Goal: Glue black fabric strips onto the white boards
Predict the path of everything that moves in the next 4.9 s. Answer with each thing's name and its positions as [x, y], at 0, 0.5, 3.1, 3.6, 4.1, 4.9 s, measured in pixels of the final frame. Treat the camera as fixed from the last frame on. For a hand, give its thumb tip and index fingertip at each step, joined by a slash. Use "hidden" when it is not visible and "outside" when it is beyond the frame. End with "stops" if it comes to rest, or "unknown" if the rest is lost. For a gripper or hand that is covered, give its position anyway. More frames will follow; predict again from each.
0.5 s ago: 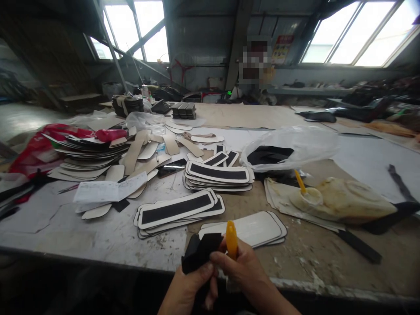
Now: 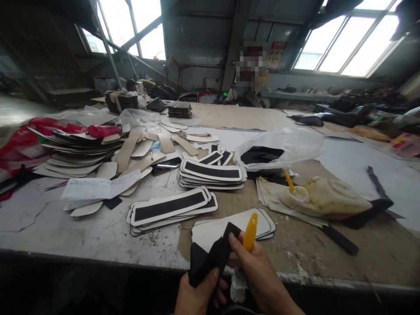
yellow-handled glue brush: [247, 247] [254, 225] [272, 205] [265, 208] [227, 185] [258, 222]
bundle of black fabric strips: [201, 266] [173, 271] hidden [165, 225] [176, 228] [191, 232]
white rounded board: [226, 230] [226, 230] [223, 235] [218, 230] [178, 205] [178, 205]
black fabric strip: [223, 248] [257, 248] [222, 236] [218, 230] [178, 205] [178, 205]
left hand: [220, 265]/[224, 286] [197, 270]/[191, 288] unknown
right hand: [228, 235]/[228, 244] [242, 233]/[250, 240] [267, 206]/[269, 210] [252, 211]/[260, 220] [218, 185]/[222, 194] [245, 218]/[244, 221]

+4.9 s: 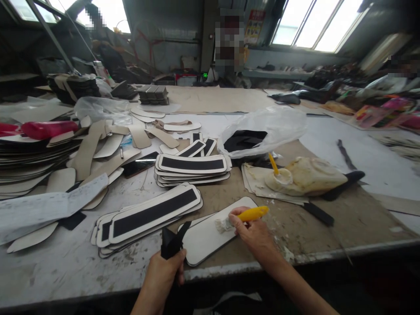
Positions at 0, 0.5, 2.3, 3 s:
yellow-handled glue brush: [244, 217] [257, 224] [247, 214] [186, 229]
bundle of black fabric strips: [172, 242] [172, 242] [154, 305] [169, 237]
black fabric strip: hidden hidden [256, 249] [234, 247]
left hand: [188, 247]/[182, 270] [189, 245]/[181, 271] [175, 286]/[168, 310] [186, 239]/[179, 254]
right hand: [231, 215]/[230, 217] [250, 216]/[246, 214] [228, 225]/[234, 229] [195, 241]/[196, 235]

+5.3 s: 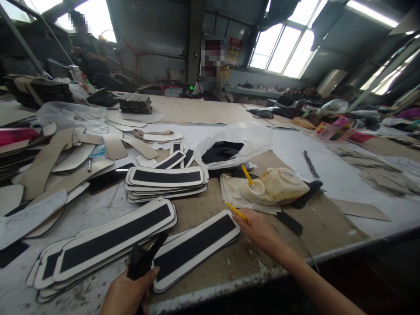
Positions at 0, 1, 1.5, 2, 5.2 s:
yellow-handled glue brush: [241, 215] [221, 230] [219, 232] [228, 227] [262, 176]
bundle of black fabric strips: [142, 260] [70, 314] [69, 308] [67, 302] hidden
white rounded board: [196, 249] [154, 289] [152, 285] [163, 282] hidden
black fabric strip: [196, 249] [163, 280] [158, 281] [169, 276] hidden
left hand: [161, 263]/[148, 291] [106, 301]/[100, 284] unknown
right hand: [236, 215]/[236, 220] [204, 234]/[214, 242] [204, 237]/[214, 247] [208, 234]/[217, 247] [265, 188]/[264, 186]

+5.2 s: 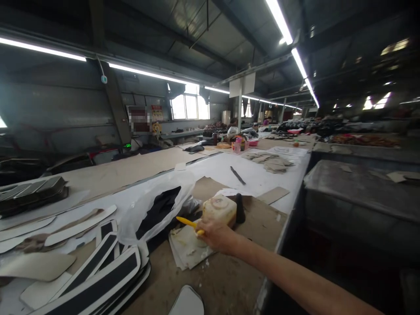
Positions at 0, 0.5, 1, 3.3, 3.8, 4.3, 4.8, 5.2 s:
yellow-handled glue brush: [193, 225] [222, 219] outside outside outside outside outside outside
right hand: [199, 236]/[198, 234] [215, 218]/[216, 222] outside unknown

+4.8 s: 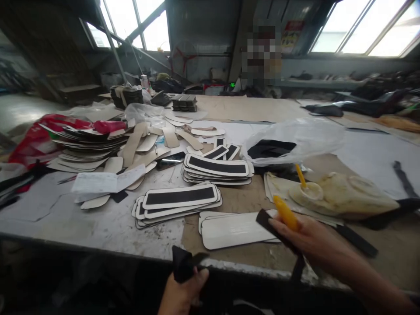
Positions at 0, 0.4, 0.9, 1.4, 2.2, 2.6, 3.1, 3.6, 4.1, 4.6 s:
yellow-handled glue brush: [290, 220] [215, 221] [208, 222] [265, 227] [296, 229] [279, 215] [276, 213] [276, 215] [279, 213] [288, 210]
bundle of black fabric strips: [183, 263] [186, 229] [191, 227] [196, 224] [196, 225] [195, 225] [196, 228] [198, 227] [193, 231] [174, 225]
white rounded board: [240, 230] [240, 230] [240, 230] [240, 230] [240, 230] [241, 229] [240, 229] [240, 229] [239, 229] [230, 226]
black fabric strip: [286, 241] [251, 248] [248, 247] [236, 239] [238, 233] [237, 231] [236, 231] [238, 230] [237, 229] [228, 225]
left hand: [209, 266]/[199, 283] [198, 232]/[201, 239] unknown
right hand: [265, 221]/[275, 233] [217, 228]/[221, 229] [213, 227]/[214, 226] [265, 230]/[262, 232] [290, 226]/[286, 230] [278, 218]/[276, 220] [271, 216]/[273, 221] [271, 217]/[276, 222] [275, 216]/[277, 214] [273, 207]/[277, 218]

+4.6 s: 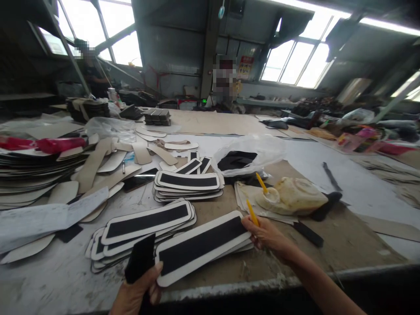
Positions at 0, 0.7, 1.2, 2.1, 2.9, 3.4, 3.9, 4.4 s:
yellow-handled glue brush: [255, 220] [248, 228] [248, 230] [223, 220] [216, 221] [203, 201] [253, 223] [214, 232]
bundle of black fabric strips: [140, 260] [119, 271] [111, 266] [97, 259] [85, 264] [77, 233] [163, 252] [167, 245]
white rounded board: [203, 247] [193, 257] [194, 260] [171, 238] [165, 241] [144, 219] [147, 216] [147, 216]
black fabric strip: [203, 245] [194, 255] [194, 259] [173, 238] [166, 241] [144, 218] stops
left hand: [165, 258]/[150, 289] [149, 261]/[143, 273] unknown
right hand: [242, 218]/[247, 228] [233, 226]/[241, 239] [233, 228]/[240, 242] [204, 220]/[215, 228] [200, 222]/[209, 233] [191, 199]/[199, 207] [246, 210]/[243, 224] [203, 229]/[205, 235]

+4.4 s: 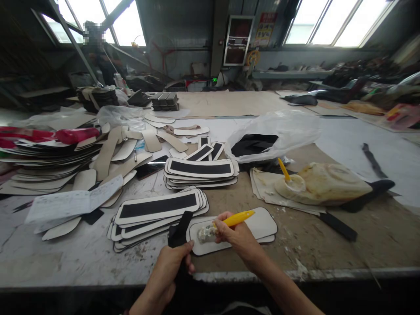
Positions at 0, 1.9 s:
yellow-handled glue brush: [227, 223] [335, 175]
right hand: [215, 220]/[218, 225] [320, 174]/[322, 179]

